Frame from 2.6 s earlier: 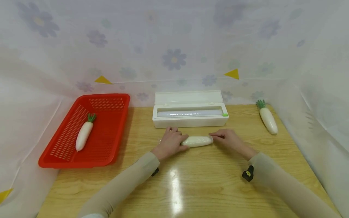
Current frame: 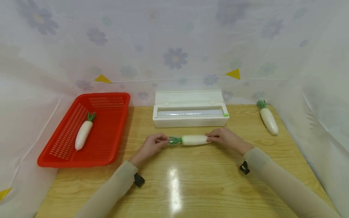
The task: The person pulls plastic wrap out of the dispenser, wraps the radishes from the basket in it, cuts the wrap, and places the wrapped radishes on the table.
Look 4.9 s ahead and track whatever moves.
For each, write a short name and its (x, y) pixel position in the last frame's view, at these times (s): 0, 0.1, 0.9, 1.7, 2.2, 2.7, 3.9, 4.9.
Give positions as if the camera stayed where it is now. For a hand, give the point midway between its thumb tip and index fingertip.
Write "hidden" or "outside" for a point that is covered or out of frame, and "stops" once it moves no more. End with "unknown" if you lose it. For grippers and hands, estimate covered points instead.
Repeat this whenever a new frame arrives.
white radish with green top: (191, 140) (191, 139) (191, 139) (191, 139) (191, 139) (190, 144) (190, 141) (226, 134)
left hand: (170, 142) (170, 141) (171, 138) (171, 137) (172, 138) (170, 141) (166, 136) (166, 136)
right hand: (208, 139) (208, 139) (207, 139) (206, 139) (205, 137) (207, 142) (206, 143) (243, 143)

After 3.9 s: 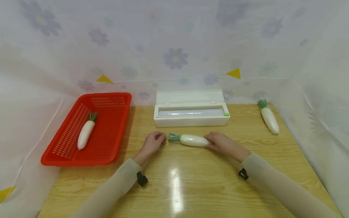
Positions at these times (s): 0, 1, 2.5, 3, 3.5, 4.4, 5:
white radish with green top: (191, 140) (227, 134) (256, 117) stops
left hand: (167, 136) (167, 135) (166, 138) (167, 138) (172, 134) (165, 115) (165, 115)
right hand: (206, 143) (243, 142) (262, 131) (262, 132) (260, 121) (225, 112) (222, 114)

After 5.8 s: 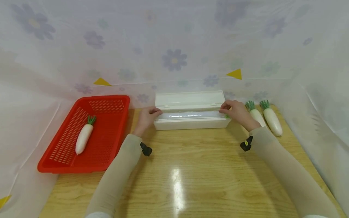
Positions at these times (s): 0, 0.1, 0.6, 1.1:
sheet of clear plastic wrap: (191, 114) (191, 114) (191, 110) (191, 106)
left hand: (163, 112) (163, 111) (160, 104) (158, 97)
right hand: (222, 111) (222, 110) (224, 104) (226, 97)

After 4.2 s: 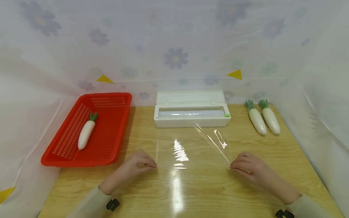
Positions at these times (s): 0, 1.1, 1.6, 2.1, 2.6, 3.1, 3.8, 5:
white radish with green top: (87, 132) (87, 132) (87, 132) (87, 132) (87, 132) (90, 132) (96, 124) (180, 137)

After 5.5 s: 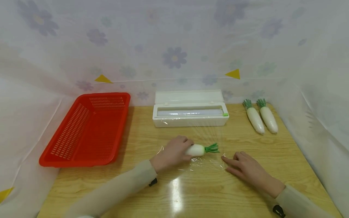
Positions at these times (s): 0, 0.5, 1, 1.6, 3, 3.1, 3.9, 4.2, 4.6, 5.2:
white radish with green top: (195, 150) (197, 156) (195, 154) (193, 152) (192, 150) (192, 150) (192, 150) (191, 149) (192, 146) (191, 140)
sheet of clear plastic wrap: (191, 142) (191, 142) (191, 142) (192, 143) (192, 138) (192, 137) (192, 137) (192, 137) (192, 135) (191, 131)
left hand: (194, 152) (197, 156) (196, 154) (194, 152) (173, 156) (173, 153) (166, 144) (180, 147) (188, 148) (188, 141)
right hand: (226, 164) (226, 163) (226, 163) (227, 164) (226, 151) (226, 150) (225, 143) (205, 151) (200, 149) (198, 141)

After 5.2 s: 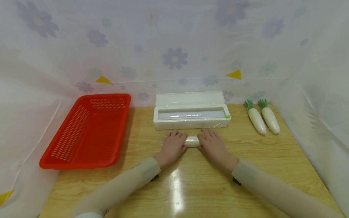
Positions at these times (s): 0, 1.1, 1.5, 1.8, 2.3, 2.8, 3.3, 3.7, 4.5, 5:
white radish with green top: (193, 141) (192, 136) (193, 137) (194, 138) (182, 135) stops
sheet of clear plastic wrap: (193, 133) (193, 130) (193, 130) (194, 131) (183, 128) stops
small green slide cutter: (227, 116) (227, 116) (227, 116) (227, 116) (227, 116) (227, 116) (227, 117) (223, 117) (194, 117) (170, 117)
left hand: (189, 142) (187, 136) (188, 137) (188, 137) (205, 130) (226, 119) (230, 118) (227, 118) (199, 119) (173, 119)
right hand: (200, 142) (201, 138) (201, 137) (211, 129) (227, 117) stops

